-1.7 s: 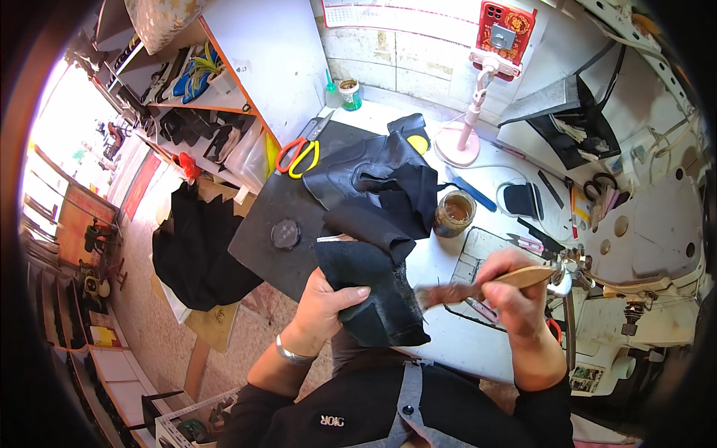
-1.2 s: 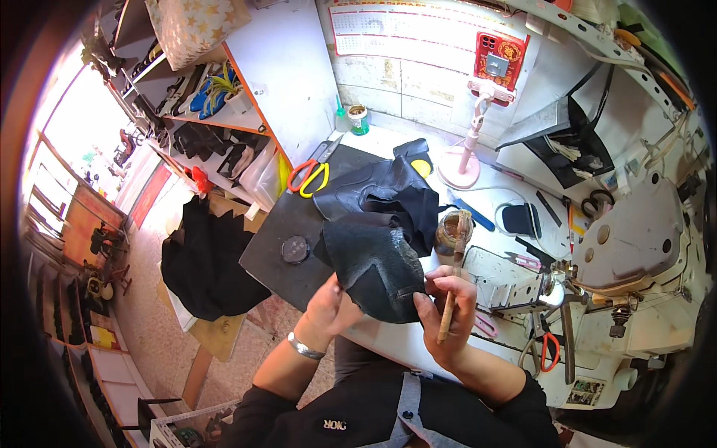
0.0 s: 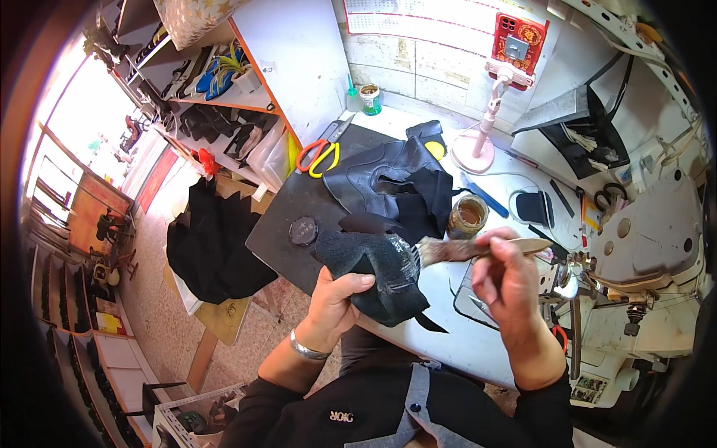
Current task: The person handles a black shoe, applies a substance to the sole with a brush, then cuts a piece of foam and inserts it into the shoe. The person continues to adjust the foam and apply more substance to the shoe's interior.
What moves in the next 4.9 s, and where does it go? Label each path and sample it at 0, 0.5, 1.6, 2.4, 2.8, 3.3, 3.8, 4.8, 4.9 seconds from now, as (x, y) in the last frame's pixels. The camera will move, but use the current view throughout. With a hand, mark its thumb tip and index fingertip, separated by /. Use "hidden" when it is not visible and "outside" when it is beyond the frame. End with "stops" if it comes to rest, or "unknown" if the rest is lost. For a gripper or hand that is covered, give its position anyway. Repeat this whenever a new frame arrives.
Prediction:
black shoe upper: (375, 272) (377, 272) (400, 284) (381, 276) (380, 281) (382, 278) (377, 283) (390, 278) (391, 278)
wooden glue brush: (479, 249) (483, 267) (459, 258) (496, 263) (485, 258) (488, 248) (505, 217) (501, 221) (511, 232)
left hand: (369, 281)/(378, 245) (365, 273)/(384, 235) (370, 265)/(387, 249) (384, 273)/(385, 241) (382, 281)/(386, 251) (379, 278)/(385, 252) (376, 289)/(379, 257) (391, 275)/(396, 248) (391, 272)/(395, 246)
right hand: (496, 243)/(478, 245) (497, 260)/(480, 266) (420, 277)/(452, 258) (534, 262)/(484, 256) (514, 242)/(480, 253) (509, 239)/(474, 249) (499, 213)/(493, 207) (519, 217)/(511, 214) (527, 237)/(519, 226)

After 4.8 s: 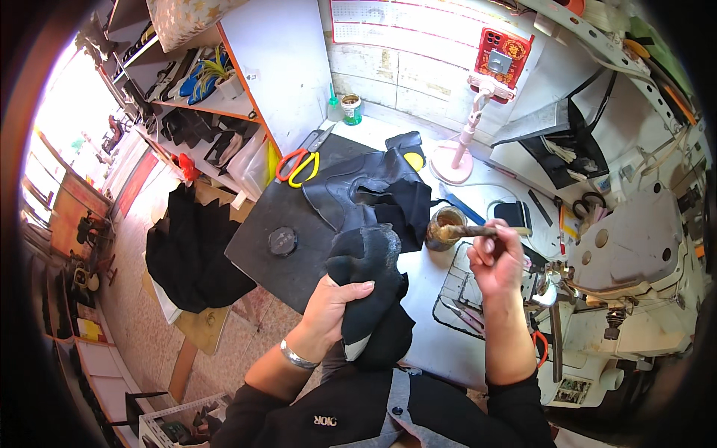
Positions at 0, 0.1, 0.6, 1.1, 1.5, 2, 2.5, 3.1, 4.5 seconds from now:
black shoe upper: (370, 289) (370, 288) (370, 292) (366, 294) (366, 289) (356, 283) (311, 245) (311, 243) (317, 238)
wooden glue brush: (479, 232) (490, 243) (461, 265) (454, 268) (472, 238) (492, 208) (472, 222) (462, 232) hidden
left hand: (371, 286)/(375, 259) (371, 283)/(374, 257) (370, 285)/(374, 258) (365, 284)/(370, 258) (365, 293)/(370, 262) (345, 289)/(351, 246) (277, 213)/(283, 190) (258, 240)/(251, 230) (189, 322)/(184, 328)
right hand: (498, 228)/(490, 225) (506, 248)/(497, 237) (458, 278)/(451, 269) (457, 277)/(446, 268) (473, 253)/(462, 237) (496, 227)/(490, 207) (467, 244)/(462, 228) (475, 245)/(470, 222) (242, 268)/(239, 262)

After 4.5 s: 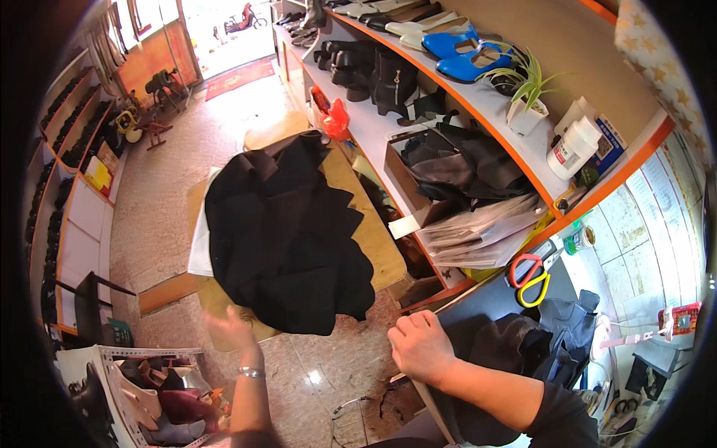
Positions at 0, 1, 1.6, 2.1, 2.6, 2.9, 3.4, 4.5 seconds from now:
black shoe upper: (493, 353) (493, 353) (493, 353) (493, 353) (493, 353) (493, 353) (514, 358) (521, 346)
yellow foam piece: (367, 171) (367, 171) (369, 168) (338, 226) outside outside outside outside
left hand: (232, 309)/(219, 309) (351, 179)/(349, 166) (354, 173)/(352, 172) (228, 247)/(210, 247) (113, 387)/(103, 330) (214, 396)/(219, 358) (251, 345)/(278, 334) (350, 355)/(365, 340)
right hand: (395, 345)/(398, 339) (382, 350)/(384, 345) (383, 348)/(387, 342) (385, 349)/(388, 344) (383, 350)/(382, 333) (492, 445)/(477, 423) (491, 381)/(523, 365) (557, 373)/(558, 366)

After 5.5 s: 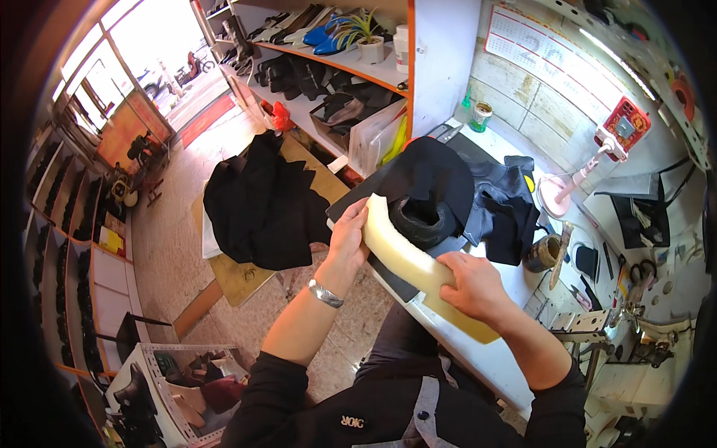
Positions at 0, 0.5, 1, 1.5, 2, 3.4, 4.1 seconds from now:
yellow foam piece: (420, 272) (434, 250) (430, 264) (396, 302) (394, 273) (434, 243) (421, 330)
left hand: (364, 204)/(371, 196) (361, 218)/(362, 208) (351, 220)/(358, 211) (348, 249)/(356, 226) (369, 215)/(364, 199) (367, 216)/(370, 201) (332, 345)/(362, 282)
right hand: (446, 285)/(440, 260) (468, 248)/(464, 241) (459, 259)/(458, 257) (419, 320)/(425, 289) (422, 316)/(423, 300) (456, 228)/(457, 182) (438, 327)/(438, 317)

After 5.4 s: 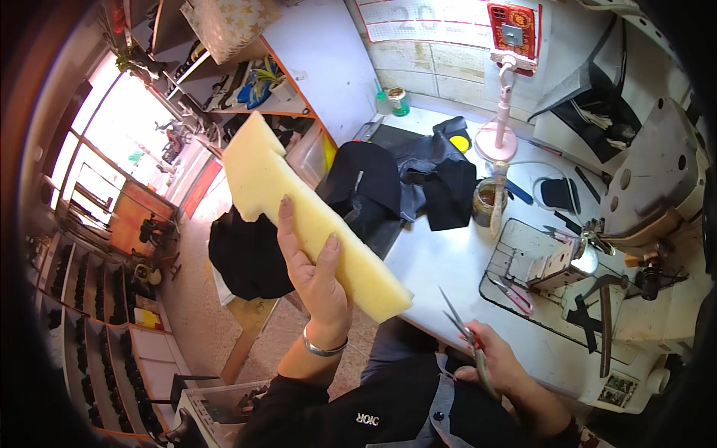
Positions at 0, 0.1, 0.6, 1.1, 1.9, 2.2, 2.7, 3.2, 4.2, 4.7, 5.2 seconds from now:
yellow foam piece: (308, 218) (289, 222) (265, 224) (273, 219) (258, 242) (259, 240) (262, 237) (266, 234) (277, 224) (268, 221) (273, 222)
scissors with red and grey handles: (470, 338) (449, 331) (406, 309) (411, 305) (400, 314) (400, 310) (402, 308) (403, 311) (403, 301) (404, 306) (402, 308)
left hand: (335, 237)/(288, 200) (318, 241)/(268, 205) (299, 250)/(244, 219) (308, 244)/(255, 213) (285, 266)/(232, 241) (288, 262)/(233, 236) (291, 258)/(237, 231) (299, 262)/(249, 234) (306, 240)/(261, 218) (302, 237)/(253, 215) (311, 243)/(263, 217)
right hand: (450, 377)/(464, 333) (432, 374)/(444, 320) (396, 363)/(405, 300) (399, 359)/(411, 302) (392, 365)/(398, 311) (392, 364)/(400, 305) (395, 365)/(402, 305) (395, 366)/(402, 309) (394, 356)/(403, 300) stops

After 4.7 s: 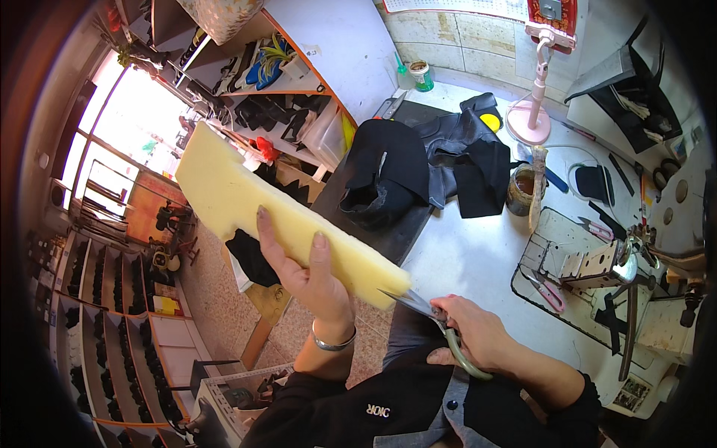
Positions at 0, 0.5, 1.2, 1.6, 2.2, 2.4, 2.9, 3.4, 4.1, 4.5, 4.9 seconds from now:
yellow foam piece: (280, 218) (286, 220) (286, 220) (302, 211) (307, 214) (322, 210) (329, 212) (326, 211) (328, 215) (337, 224) (347, 229)
left hand: (321, 236)/(263, 212) (332, 243)/(274, 214) (301, 254)/(279, 218) (332, 265)/(312, 225) (319, 261)/(275, 215) (326, 236)/(286, 199) (359, 257)/(317, 220) (358, 259)/(318, 222) (381, 286)/(333, 247) (332, 277)/(290, 230) (374, 283)/(330, 252)
right hand: (424, 362)/(437, 305) (422, 362)/(434, 302) (428, 365)/(438, 316) (418, 359)/(435, 301) (427, 354)/(441, 307) (427, 348)/(442, 305) (417, 351)/(424, 292) (421, 353)/(437, 304) (405, 345)/(418, 289) (418, 342)/(434, 290) (401, 348)/(421, 281)

